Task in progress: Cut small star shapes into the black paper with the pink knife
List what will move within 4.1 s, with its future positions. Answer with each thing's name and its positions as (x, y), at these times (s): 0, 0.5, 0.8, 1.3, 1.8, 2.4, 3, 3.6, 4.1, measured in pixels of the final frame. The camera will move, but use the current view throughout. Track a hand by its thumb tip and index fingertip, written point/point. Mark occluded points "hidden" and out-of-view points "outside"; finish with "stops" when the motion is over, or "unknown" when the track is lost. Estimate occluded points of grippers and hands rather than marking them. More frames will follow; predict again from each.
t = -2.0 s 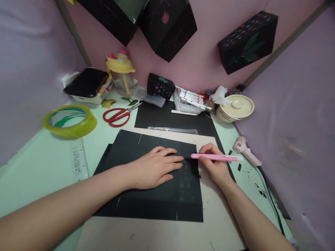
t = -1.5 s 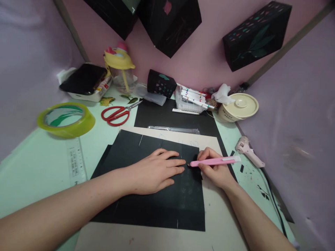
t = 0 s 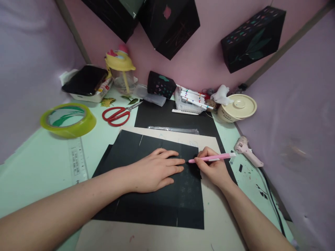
right hand: (196, 158)/(202, 164) (196, 158)/(199, 164) (195, 160)/(200, 166) (197, 159)/(201, 166) (197, 159)/(200, 166) (199, 157)/(200, 161) (199, 164)/(197, 165) stops

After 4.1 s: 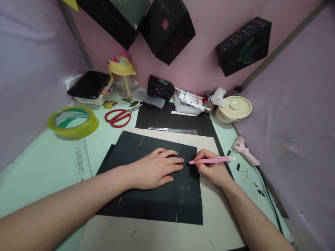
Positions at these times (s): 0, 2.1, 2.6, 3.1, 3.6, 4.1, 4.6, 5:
left hand: (173, 179)/(185, 169) (87, 74)/(88, 77) unknown

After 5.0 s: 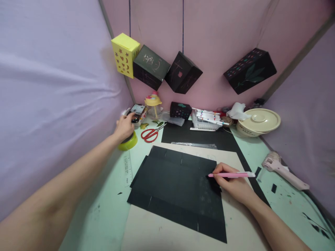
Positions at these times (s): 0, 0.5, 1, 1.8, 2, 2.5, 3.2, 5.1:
left hand: (133, 125)/(136, 113) (203, 195)/(203, 190) (214, 209)/(213, 190) (214, 210)/(213, 190) (214, 211)/(213, 189) (214, 211)/(214, 189) (213, 214)/(215, 190) unknown

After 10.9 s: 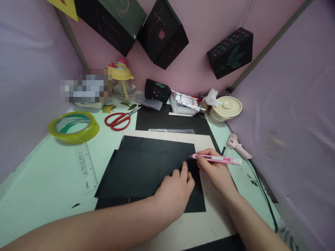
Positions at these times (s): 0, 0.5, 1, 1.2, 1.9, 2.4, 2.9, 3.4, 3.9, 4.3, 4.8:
pink craft knife: (217, 159) (210, 166) (210, 167) (208, 169) (208, 170) (208, 169) (208, 168) (208, 167) (208, 167) (209, 165) (211, 165)
left hand: (182, 193)/(190, 173) (182, 194)/(190, 174) (183, 193)/(190, 175) (182, 193)/(190, 175) (183, 181)/(182, 170) (73, 103)/(69, 90) (78, 108)/(83, 96) (126, 122)/(127, 118) (181, 190)/(187, 171) stops
right hand: (198, 154)/(199, 156) (194, 158)/(194, 161) (192, 159)/(193, 163) (192, 160)/(193, 165) (191, 161)/(193, 165) (191, 161)/(194, 167) (191, 162)/(194, 166) (191, 161)/(194, 166) (193, 160)/(193, 164) (193, 159)/(193, 163) (194, 158)/(194, 160)

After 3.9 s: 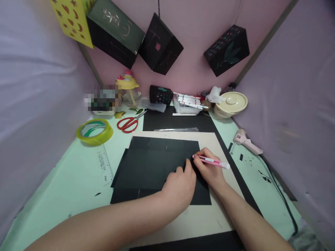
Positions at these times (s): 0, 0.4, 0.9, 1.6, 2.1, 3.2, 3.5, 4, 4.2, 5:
pink craft knife: (211, 161) (212, 159) (213, 159) (218, 158) (216, 158) (216, 157) (215, 157) (212, 170) (212, 173) (221, 150)
left hand: (186, 184)/(192, 167) (187, 183)/(192, 166) (187, 185)/(192, 168) (188, 190)/(194, 172) (188, 191)/(194, 174) (188, 190)/(195, 173) stops
right hand: (196, 155)/(197, 159) (196, 155)/(197, 158) (197, 153)/(197, 156) (202, 157)/(202, 160) (200, 158)/(200, 160) (200, 156)/(201, 160) (199, 154)/(198, 156) (197, 160)/(199, 166) (196, 160)/(199, 167) (202, 151)/(202, 150)

